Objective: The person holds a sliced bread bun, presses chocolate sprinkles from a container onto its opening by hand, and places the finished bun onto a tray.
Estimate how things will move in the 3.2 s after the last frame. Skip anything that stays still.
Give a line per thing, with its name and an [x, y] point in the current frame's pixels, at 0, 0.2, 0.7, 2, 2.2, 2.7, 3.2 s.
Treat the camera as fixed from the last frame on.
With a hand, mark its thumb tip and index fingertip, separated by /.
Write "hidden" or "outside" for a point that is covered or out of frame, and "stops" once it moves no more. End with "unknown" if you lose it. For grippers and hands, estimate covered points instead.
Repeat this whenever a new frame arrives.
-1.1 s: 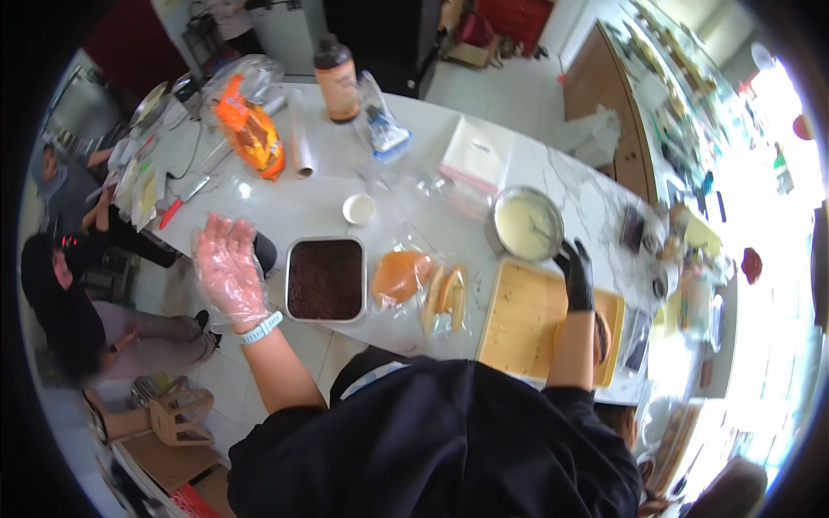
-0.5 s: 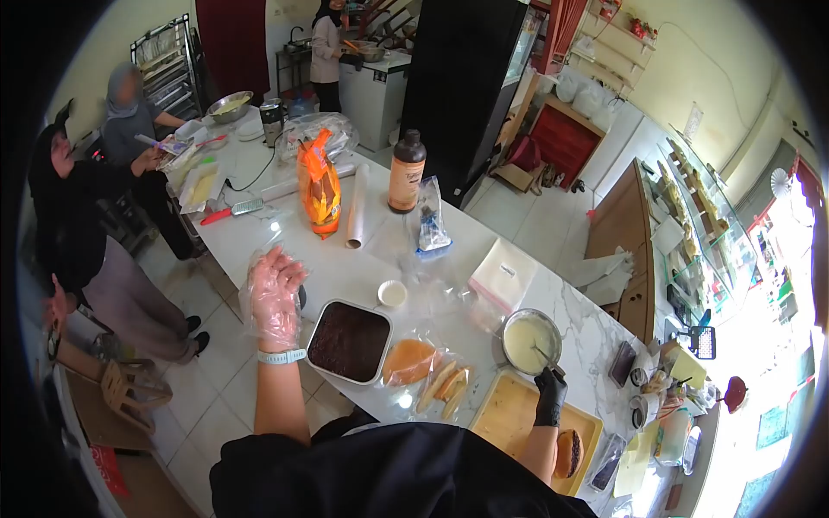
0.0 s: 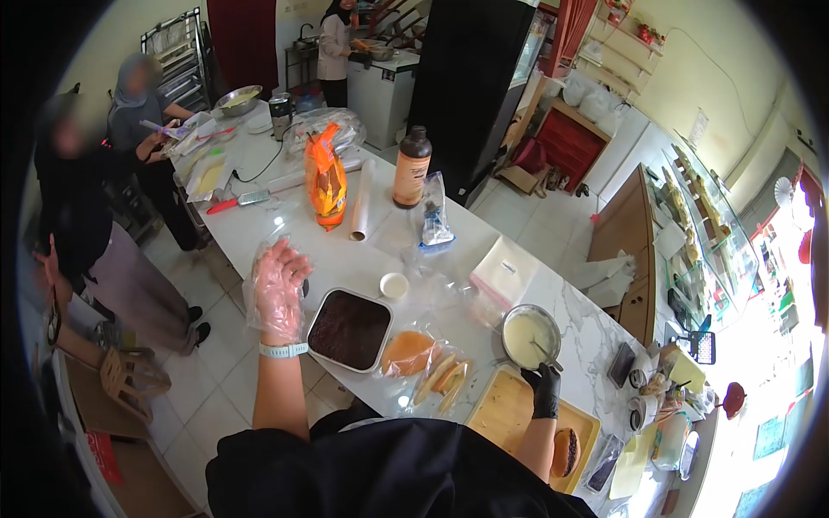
metal bowl of cream with spoon: [530, 337] [533, 337] [539, 323] [337, 254] stops
left hand: [266, 252]/[285, 242] [250, 256]/[269, 243] [200, 273]/[215, 259] [260, 285]/[246, 276] [263, 260]/[255, 234] [317, 203]/[309, 187] [316, 212]/[317, 192]
right hand: [539, 361]/[535, 359] [535, 370]/[538, 369] [559, 346]/[557, 342] [410, 267]/[405, 269] [446, 305]/[438, 323] [509, 488]/[520, 495] [509, 461]/[518, 470]

